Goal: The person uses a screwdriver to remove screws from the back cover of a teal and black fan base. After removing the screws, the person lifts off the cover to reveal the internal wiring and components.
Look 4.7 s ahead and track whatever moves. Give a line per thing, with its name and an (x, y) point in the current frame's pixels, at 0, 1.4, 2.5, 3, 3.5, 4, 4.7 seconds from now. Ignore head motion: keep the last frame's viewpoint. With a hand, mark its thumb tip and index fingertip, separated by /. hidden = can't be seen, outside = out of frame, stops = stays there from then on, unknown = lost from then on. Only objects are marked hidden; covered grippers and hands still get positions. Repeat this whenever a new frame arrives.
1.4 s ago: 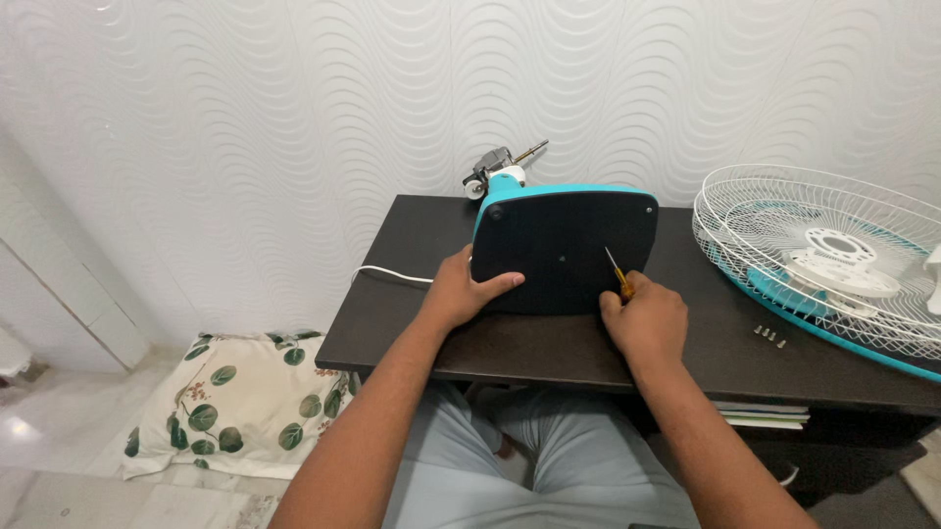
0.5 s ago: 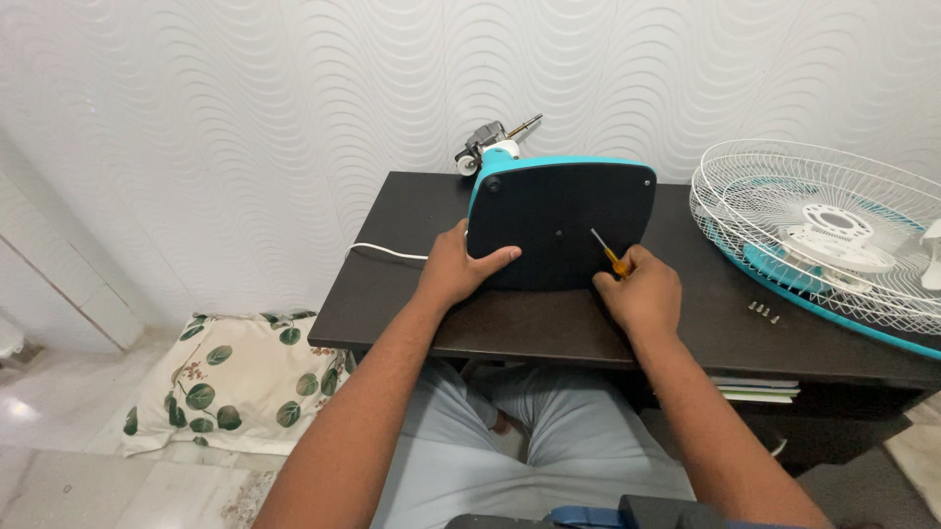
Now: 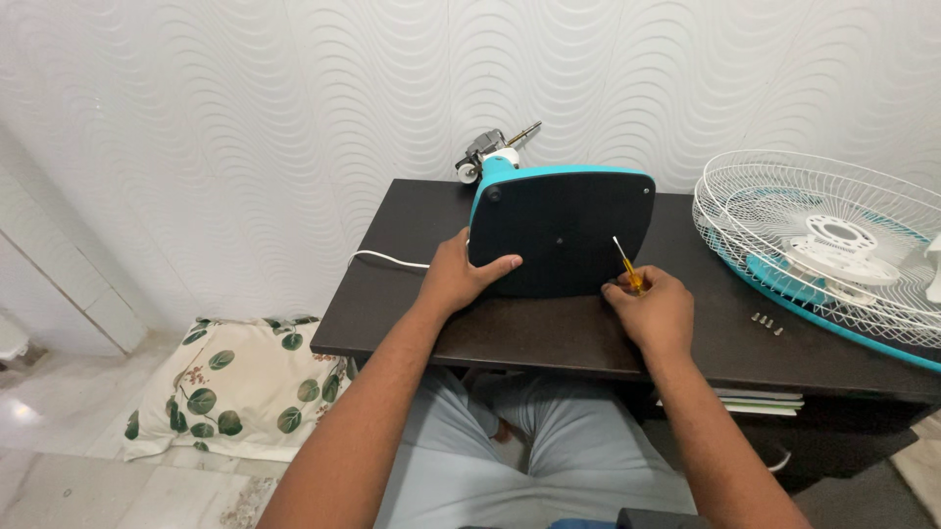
right hand: (607, 290)/(623, 289) (616, 280)/(622, 285) (611, 291)/(623, 285) (613, 298)/(622, 288) (617, 293)/(624, 278) (629, 279)/(634, 282) (629, 279)/(634, 286)

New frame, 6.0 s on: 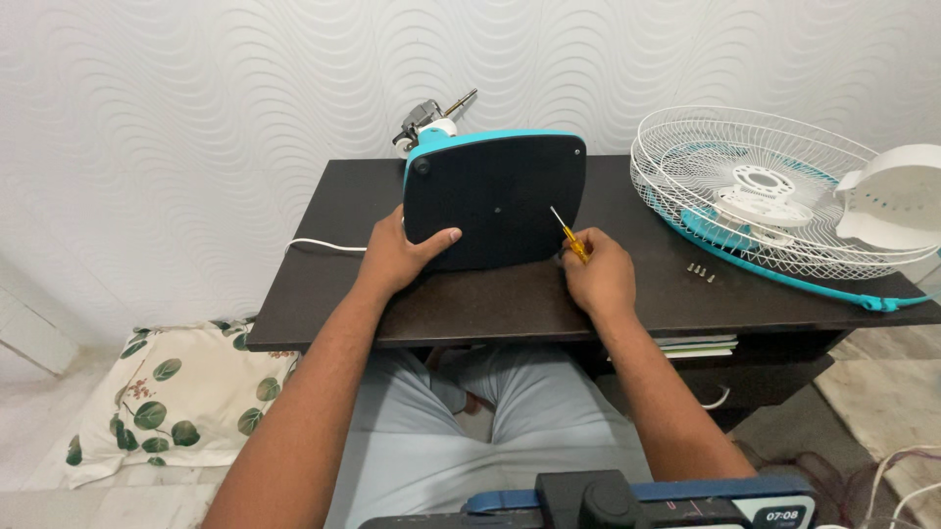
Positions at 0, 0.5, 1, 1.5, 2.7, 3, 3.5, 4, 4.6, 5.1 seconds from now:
yellow-handled screwdriver: (572, 240) (581, 233) (614, 236) (730, 242) (756, 230) (600, 255) (464, 270) (450, 290) (456, 311) (460, 310)
black rubber foot with screw: hidden (564, 254) (579, 250) hidden (722, 290) stops
left hand: (458, 235)/(432, 215) (456, 234)/(433, 213) (456, 238)/(430, 219) (456, 238)/(427, 219) (453, 237)/(428, 219) (453, 241)/(429, 218) (449, 234)/(426, 223) (442, 220)/(429, 233) stops
right hand: (568, 251)/(570, 243) (575, 246)/(585, 240) (586, 249)/(595, 243) (717, 267)/(741, 239) (732, 250)/(748, 235) (615, 256)/(600, 265) (469, 292)/(472, 286) (455, 300)/(457, 311) (453, 296)/(447, 312) (456, 290)/(445, 304)

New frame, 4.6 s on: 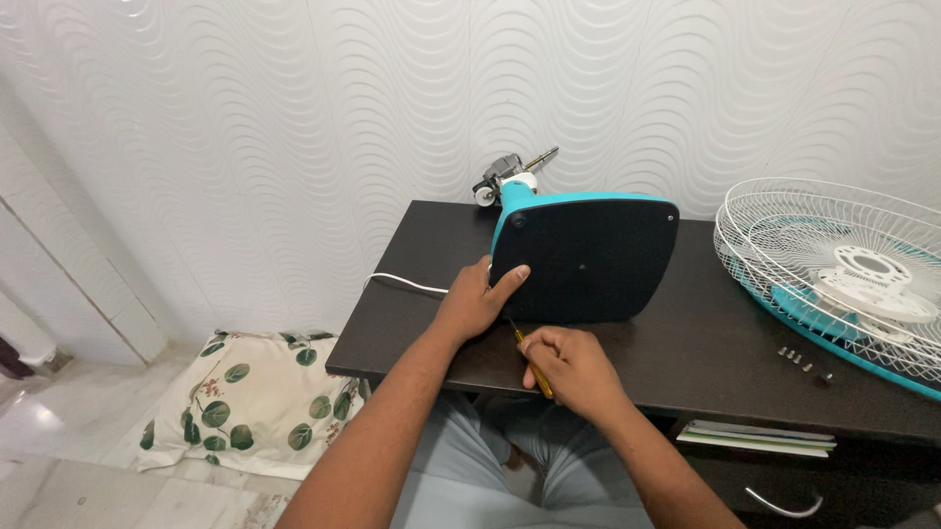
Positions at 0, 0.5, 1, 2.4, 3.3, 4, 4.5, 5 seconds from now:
yellow-handled screwdriver: (529, 359) (532, 358) (536, 359) (535, 355) (536, 355) (536, 358) (534, 357) (522, 339)

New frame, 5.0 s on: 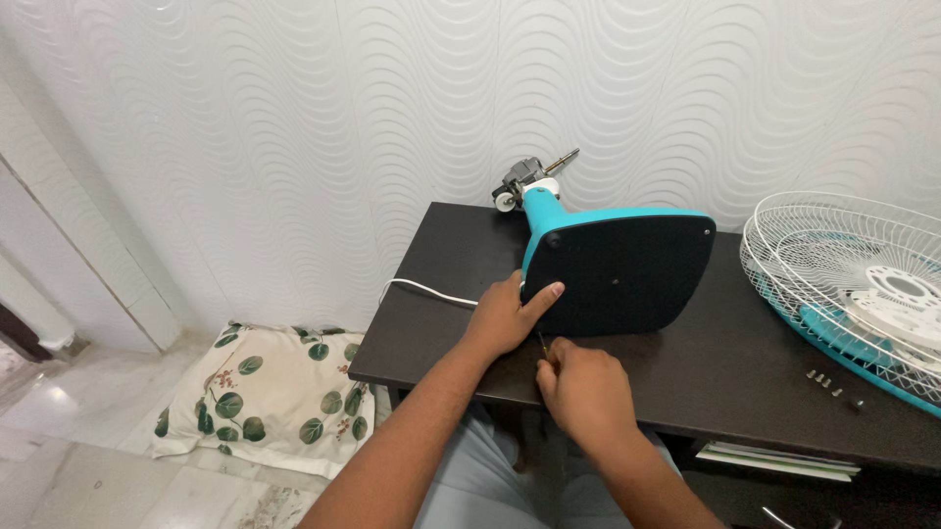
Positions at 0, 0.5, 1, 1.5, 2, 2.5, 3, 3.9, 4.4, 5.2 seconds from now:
yellow-handled screwdriver: (547, 353) (549, 348) (549, 348) (552, 350) (552, 351) (561, 357) (562, 360) (562, 369) stops
right hand: (541, 364)/(553, 365) (543, 355)/(557, 361) (547, 357)/(556, 367) (550, 363)/(562, 362) (553, 358)/(563, 362) (552, 354)/(571, 339) (556, 359)/(563, 357) (547, 361)/(561, 358) stops

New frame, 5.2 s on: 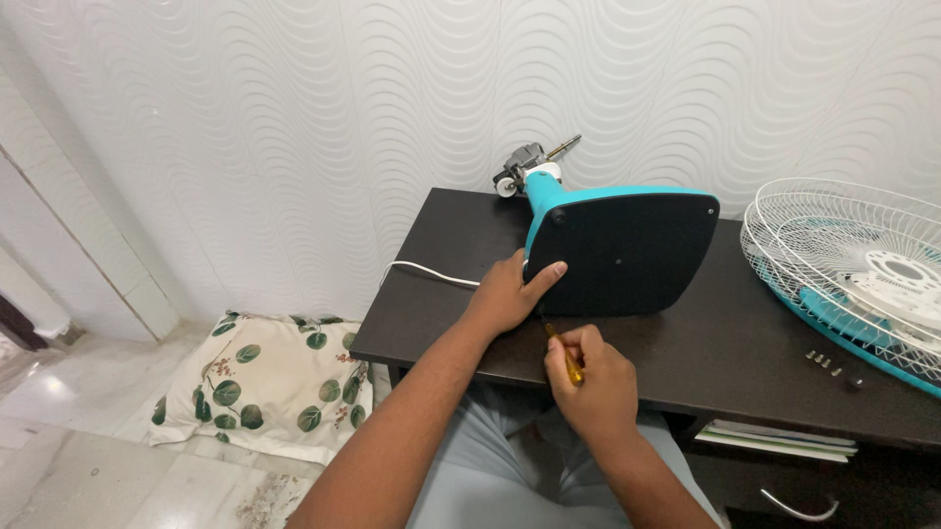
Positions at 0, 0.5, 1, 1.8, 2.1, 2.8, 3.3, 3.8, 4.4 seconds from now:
yellow-handled screwdriver: (563, 354) (567, 353) (567, 355) (560, 359) (563, 352) (566, 357) (559, 353) (559, 359) (633, 331)
right hand: (552, 342)/(563, 347) (558, 343)/(565, 347) (549, 348)/(556, 343) (542, 359)/(547, 343) (550, 345)/(559, 339) (551, 342)/(559, 344) (538, 349)/(567, 324) (549, 361)/(546, 344) (623, 320)/(605, 320)

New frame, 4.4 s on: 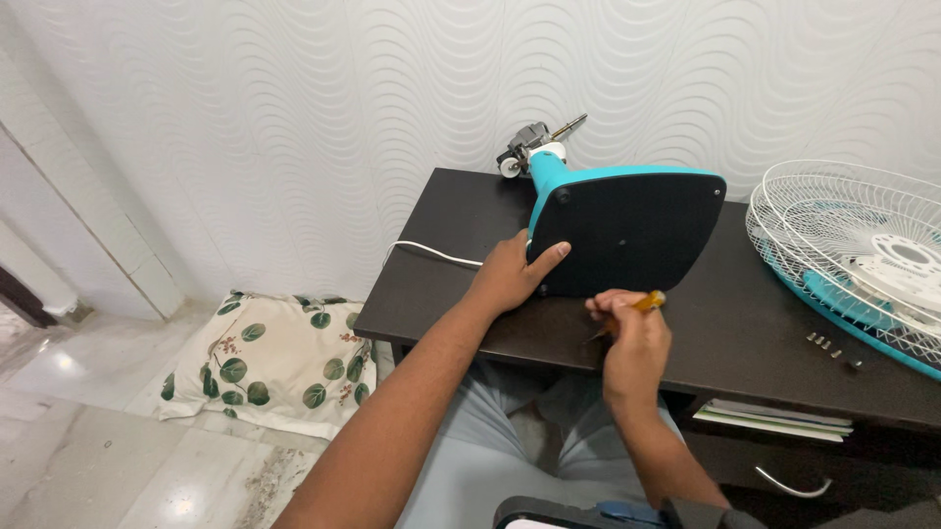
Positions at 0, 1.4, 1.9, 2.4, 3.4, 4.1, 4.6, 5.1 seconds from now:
yellow-handled screwdriver: (635, 310) (554, 289) (557, 290) (567, 289) (634, 288) (813, 345) (913, 377) (853, 349)
black rubber foot with screw: (543, 289) hidden hidden hidden (615, 296) (761, 335) (879, 367) hidden
right hand: (625, 299)/(608, 300) (542, 301)/(567, 290) (548, 295)/(570, 297) (557, 295)/(568, 297) (618, 294)/(608, 282) (781, 338)/(785, 326) (879, 371)/(887, 365) (834, 354)/(844, 347)

